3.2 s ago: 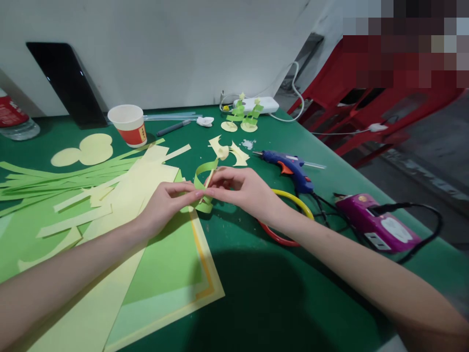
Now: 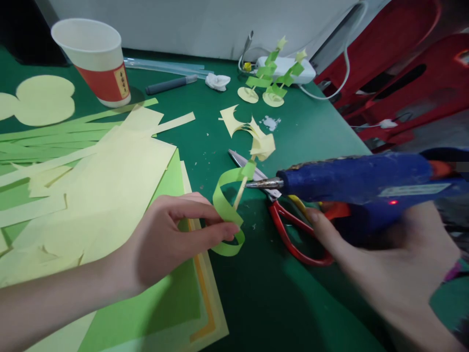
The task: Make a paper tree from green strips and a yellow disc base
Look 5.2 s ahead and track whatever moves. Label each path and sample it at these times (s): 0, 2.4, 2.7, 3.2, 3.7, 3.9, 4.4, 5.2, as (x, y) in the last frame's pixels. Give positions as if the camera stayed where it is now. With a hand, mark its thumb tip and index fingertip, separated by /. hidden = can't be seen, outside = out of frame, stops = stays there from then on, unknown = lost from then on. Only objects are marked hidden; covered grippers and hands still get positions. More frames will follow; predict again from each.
blue hot glue gun: (366, 191) (380, 201) (373, 200) (363, 149) (354, 162) stops
left hand: (238, 228)/(246, 235) (239, 226)/(244, 234) (238, 224)/(246, 232) (235, 224)/(240, 236) (233, 224)/(235, 234) (234, 226)/(236, 233) (236, 229)/(233, 239) (234, 229)/(237, 234)
right hand: (300, 210)/(345, 217) (300, 217)/(368, 225) (303, 213)/(353, 222) (332, 171)/(354, 161) (272, 210)/(266, 212) (237, 220)/(237, 223) (242, 213)/(244, 224) (242, 211)/(245, 225)

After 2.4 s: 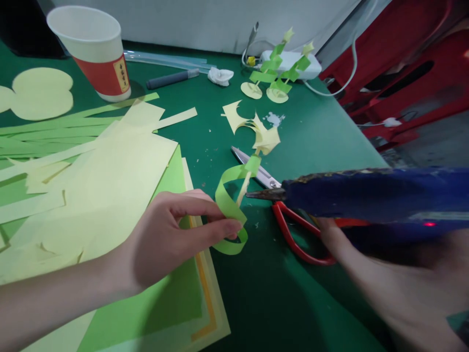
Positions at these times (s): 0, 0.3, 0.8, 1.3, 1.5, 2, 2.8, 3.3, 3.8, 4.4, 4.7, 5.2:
green spiral paper tree with yellow stem and star: (240, 196) (239, 194) (237, 191) (234, 191) (236, 192) (240, 193) (240, 188) (251, 190) (263, 191) (271, 195) stops
blue hot glue gun: (388, 200) (382, 199) (371, 146) (366, 160) stops
left hand: (241, 225)/(248, 233) (241, 223)/(250, 231) (238, 223)/(243, 235) (236, 223)/(237, 233) (237, 225)/(238, 232) (239, 228)/(236, 238) (237, 228)/(240, 234) (236, 225)/(251, 235) (238, 225)/(247, 245) (238, 230)/(253, 242) (241, 231)/(256, 244) (238, 234)/(260, 244)
right hand: (303, 215)/(374, 225) (307, 212)/(359, 222) (336, 169)/(360, 159) (276, 209)/(270, 211) (240, 219)/(240, 222) (246, 212)/(248, 223) (246, 210)/(249, 225) (260, 207)/(270, 223) (262, 207)/(275, 229) (271, 207)/(278, 225) (272, 204)/(282, 225) (273, 207)/(278, 225)

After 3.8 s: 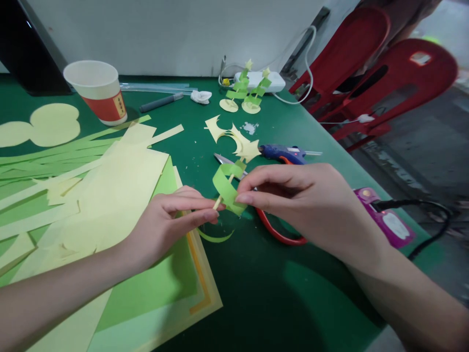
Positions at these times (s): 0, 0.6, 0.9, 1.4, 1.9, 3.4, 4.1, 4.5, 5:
green spiral paper tree with yellow stem and star: (230, 185) (236, 187) (237, 186) (237, 184) (235, 184) (225, 180) (230, 185) (231, 186) (217, 178)
left hand: (217, 212)/(223, 225) (218, 216)/(227, 223) (219, 217)/(229, 223) (218, 219)/(231, 223) (219, 223)/(237, 224) (217, 214)/(227, 211) (216, 219)/(223, 216) (217, 221)/(232, 214) (211, 209)/(215, 201)
right hand: (228, 195)/(239, 210) (235, 195)/(243, 208) (235, 193)/(245, 207) (236, 195)/(244, 208) (229, 197)/(251, 187) (224, 205)/(230, 168) (225, 196)/(237, 191) (226, 200)/(233, 191) (240, 179)/(240, 166)

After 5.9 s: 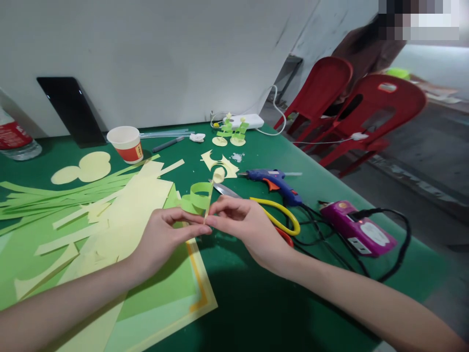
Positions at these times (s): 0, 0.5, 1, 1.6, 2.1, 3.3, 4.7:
left hand: (209, 230)/(208, 226) (205, 209)/(202, 208) (191, 199)/(191, 218) (201, 219)/(212, 221) (201, 213)/(206, 220) (204, 218)/(211, 227) (210, 224)/(211, 230)
right hand: (203, 221)/(208, 224) (205, 224)/(211, 220) (208, 213)/(215, 209) (207, 216)/(212, 211) (204, 218)/(205, 211) (205, 213)/(210, 221) (203, 220)/(210, 220)

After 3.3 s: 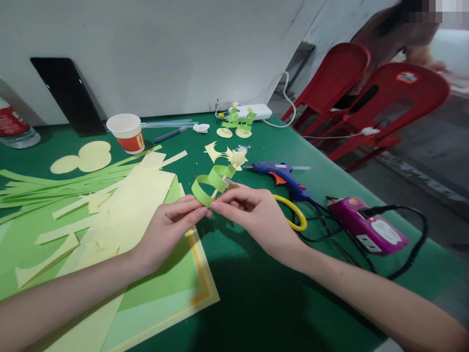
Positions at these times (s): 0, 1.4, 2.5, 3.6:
green spiral paper tree with yellow stem and star: (215, 182) (208, 192) (213, 192) (218, 195)
blue hot glue gun: (282, 174) (282, 174) (282, 174) (296, 177)
left hand: (207, 210)/(215, 220) (213, 217)/(215, 223) (209, 213)/(206, 227) (212, 215)/(215, 228)
right hand: (209, 206)/(213, 214) (207, 212)/(214, 213) (216, 211)/(218, 211) (268, 207)/(287, 196)

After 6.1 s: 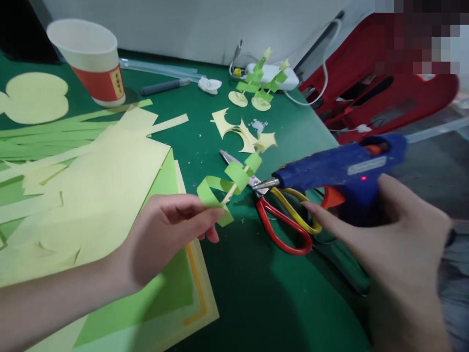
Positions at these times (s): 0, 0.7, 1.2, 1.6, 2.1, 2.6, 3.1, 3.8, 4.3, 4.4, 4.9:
green spiral paper tree with yellow stem and star: (233, 183) (229, 178) (226, 180) (228, 179) (236, 182) (239, 184) (243, 183) (238, 189) (238, 188) (237, 188) (239, 193)
blue hot glue gun: hidden (298, 157) (345, 165) stops
left hand: (222, 213)/(224, 237) (221, 210)/(216, 231) (223, 214)/(214, 231) (225, 216)/(218, 231) (224, 217)/(219, 237) (226, 221)/(226, 229) (226, 217)/(219, 204) (229, 224)/(221, 217) (225, 218)/(209, 217) (224, 216)/(206, 217) (217, 207)/(201, 211)

